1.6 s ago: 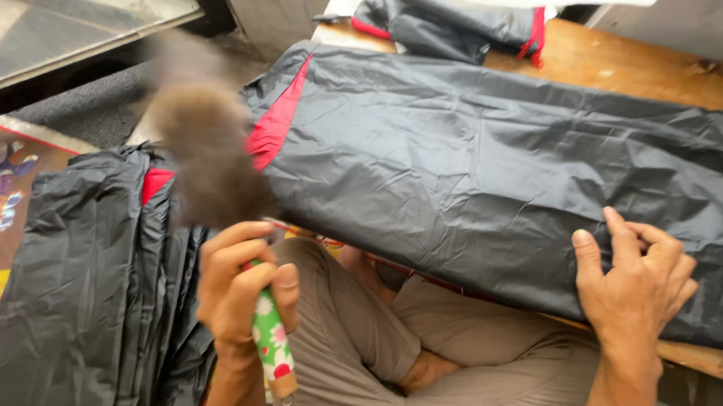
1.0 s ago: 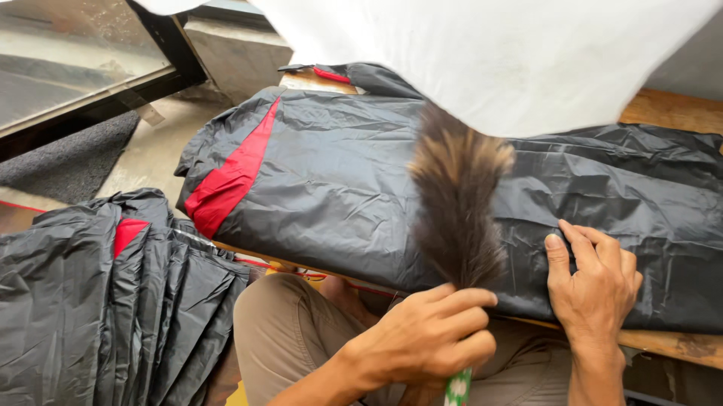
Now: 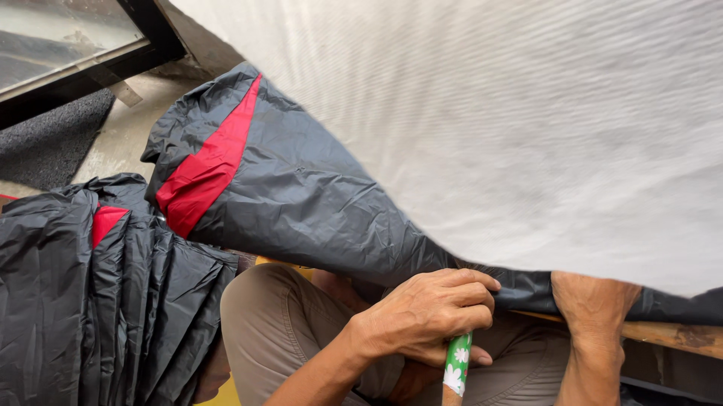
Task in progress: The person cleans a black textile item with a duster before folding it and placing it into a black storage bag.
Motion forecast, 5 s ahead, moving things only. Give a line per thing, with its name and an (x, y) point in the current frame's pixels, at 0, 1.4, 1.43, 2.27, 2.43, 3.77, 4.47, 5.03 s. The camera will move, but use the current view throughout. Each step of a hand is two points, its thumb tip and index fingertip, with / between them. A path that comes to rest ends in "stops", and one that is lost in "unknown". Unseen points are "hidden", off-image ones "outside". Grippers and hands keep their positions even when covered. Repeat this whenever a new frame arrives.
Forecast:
feather duster with green floral handle: (461, 338) (487, 212) (484, 214) outside (671, 182) hidden hidden hidden
left hand: (494, 369)/(477, 333) (508, 327)/(526, 289) (502, 319)/(526, 288) (465, 303)/(441, 220) (458, 300)/(429, 218) (463, 298)/(435, 216) (466, 296)/(444, 220) (454, 302)/(443, 221)
right hand: (581, 251)/(578, 263) (510, 374)/(545, 290) (480, 375)/(543, 290) outside (703, 346)/(698, 355) unknown

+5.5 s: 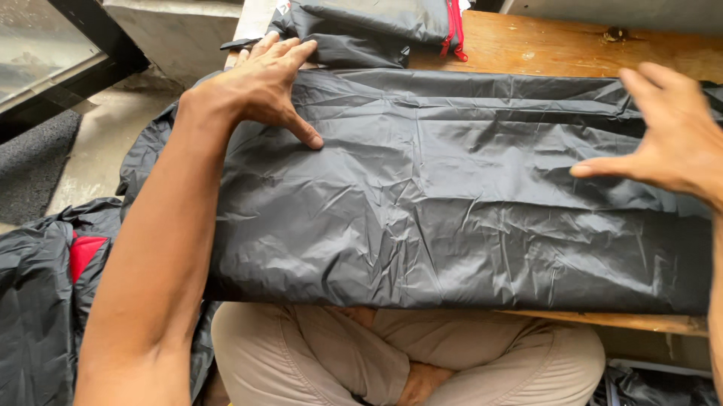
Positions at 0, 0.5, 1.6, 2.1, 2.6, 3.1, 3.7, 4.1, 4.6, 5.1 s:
black raincoat-like textile with red panel: (418, 186) (417, 184) (468, 175) (431, 237) (426, 237) (415, 241) (423, 254) (410, 239) (410, 234) (412, 234)
left hand: (320, 161)/(315, 50) (298, 147)/(316, 82) (161, 169)/(211, 176) (237, 330)/(269, 285) (266, 328)/(303, 289) (269, 317)/(294, 288) (235, 319)/(284, 303) (307, 216)/(310, 202) (315, 157)/(304, 157) (312, 156)/(305, 152)
right hand: (588, 179)/(629, 78) (554, 163)/(568, 89) (700, 332)/outside (618, 397)/(610, 328) (564, 153)/(576, 96) (580, 382)/(579, 324) (695, 379)/(625, 349) (599, 238)/(622, 244) (559, 212)/(574, 198) (513, 214)/(520, 189)

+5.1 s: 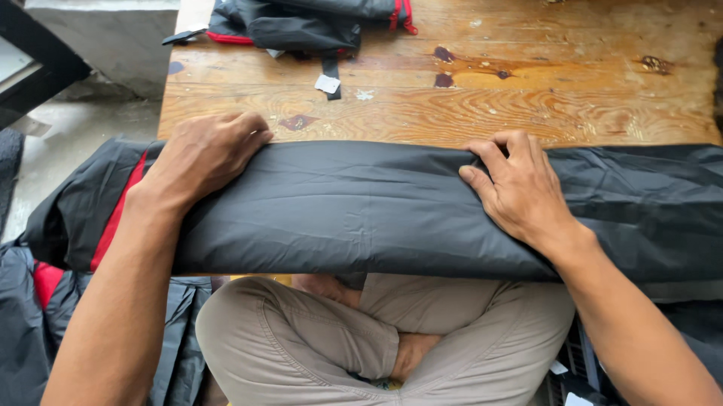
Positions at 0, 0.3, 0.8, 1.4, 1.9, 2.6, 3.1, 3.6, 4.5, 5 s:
black raincoat-like textile with red panel: (373, 209) (372, 205) (369, 206) (365, 198) (366, 193) (360, 193) (365, 193) (367, 177) (372, 175) (349, 175)
left hand: (265, 144)/(258, 142) (283, 146)/(296, 126) (346, 198)/(342, 153) (325, 191)/(321, 143) (323, 191)/(321, 142) (323, 232)/(316, 185) (280, 230)/(293, 217) (249, 194)/(262, 180) (298, 162)/(292, 153) (296, 147)/(280, 149)
right hand: (466, 178)/(470, 153) (460, 176)/(464, 149) (459, 176)/(458, 149) (460, 199)/(463, 145) (505, 248)/(513, 166) (518, 258)/(481, 210) (527, 239)/(480, 214) (543, 212)/(553, 181) (557, 163)/(574, 163) (549, 168)/(563, 155)

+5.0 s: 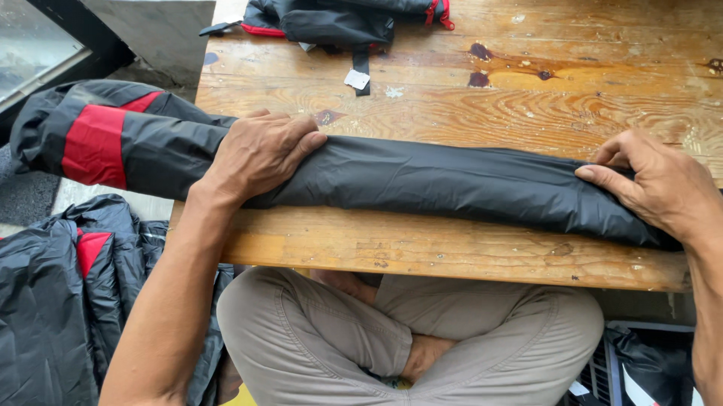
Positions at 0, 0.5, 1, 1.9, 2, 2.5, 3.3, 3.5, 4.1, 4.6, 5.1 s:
black raincoat-like textile with red panel: (373, 173) (379, 173) (385, 182) (377, 185) (375, 187) (363, 179) (289, 165) (307, 170) (317, 179) (293, 181) (302, 180)
left hand: (322, 143)/(306, 143) (326, 143)/(310, 142) (284, 138)/(309, 111) (484, 191)/(495, 138) (483, 190)/(495, 139) (491, 202)/(502, 159) (473, 225)/(469, 176) (481, 196)/(486, 157) (256, 136)/(327, 92) (350, 172)/(346, 166) (309, 200)/(274, 179)
right hand: (588, 178)/(606, 165) (453, 151)/(471, 146) (451, 158)/(469, 148) (610, 208)/(705, 212) (617, 205)/(716, 215) (606, 185)/(647, 174) (439, 190)/(404, 151) (461, 202)/(434, 134) (459, 231)/(418, 187) (430, 191)/(450, 121) (363, 159)/(376, 137)

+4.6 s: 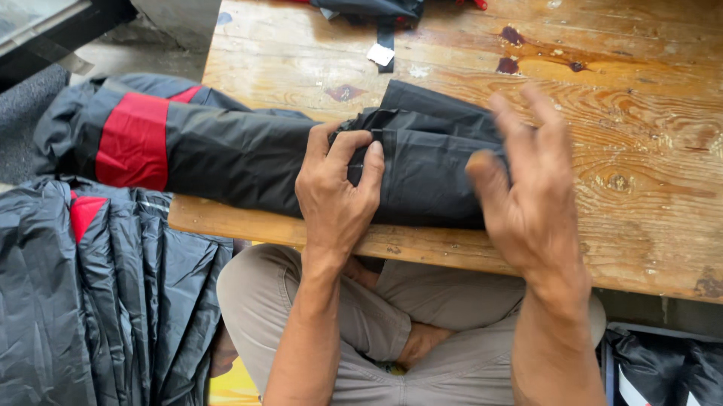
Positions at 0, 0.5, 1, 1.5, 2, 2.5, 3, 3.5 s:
black raincoat-like textile with red panel: (316, 158) (320, 158) (339, 158) (467, 132) (506, 149) (501, 185) (457, 250) (507, 212)
left hand: (376, 153)/(372, 147) (333, 179)/(299, 154) (327, 192)/(220, 203) (430, 118)/(415, 97) (457, 178)/(445, 104) (477, 197)/(447, 181) (457, 201)/(417, 208) (490, 197)/(477, 159)
right hand: (470, 178)/(491, 105) (387, 141)/(403, 118) (391, 148)/(409, 135) (421, 182)/(426, 142) (449, 144)/(432, 121) (690, 160)/(721, 111) (570, 223)/(641, 191) (572, 156)/(599, 166)

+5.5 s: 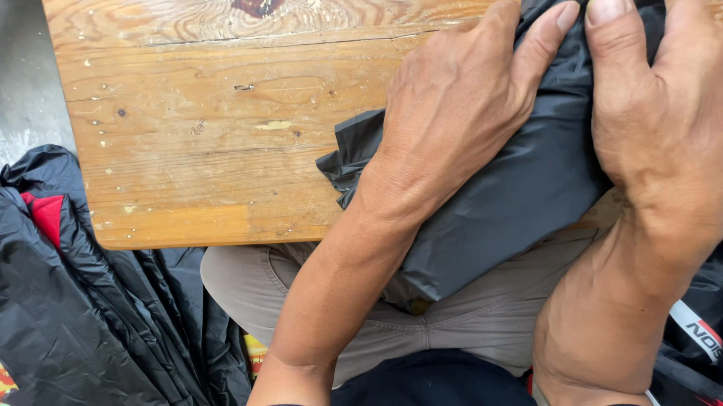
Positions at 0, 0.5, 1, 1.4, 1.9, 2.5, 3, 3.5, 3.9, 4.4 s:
black raincoat-like textile with red panel: (531, 164) (568, 174) (585, 239) (501, 218) (451, 177) (430, 194) (455, 194) (472, 156) (492, 170) (456, 123)
left hand: (567, 35)/(530, 10) (655, 83)/outside (489, 280)/(537, 224) (465, 260)/(492, 241) (473, 251)/(440, 153) (402, 205)/(402, 169) (453, 100)/(328, 4) (482, 88)/(414, 88) (520, 74)/(445, 116) outside/(460, 4)

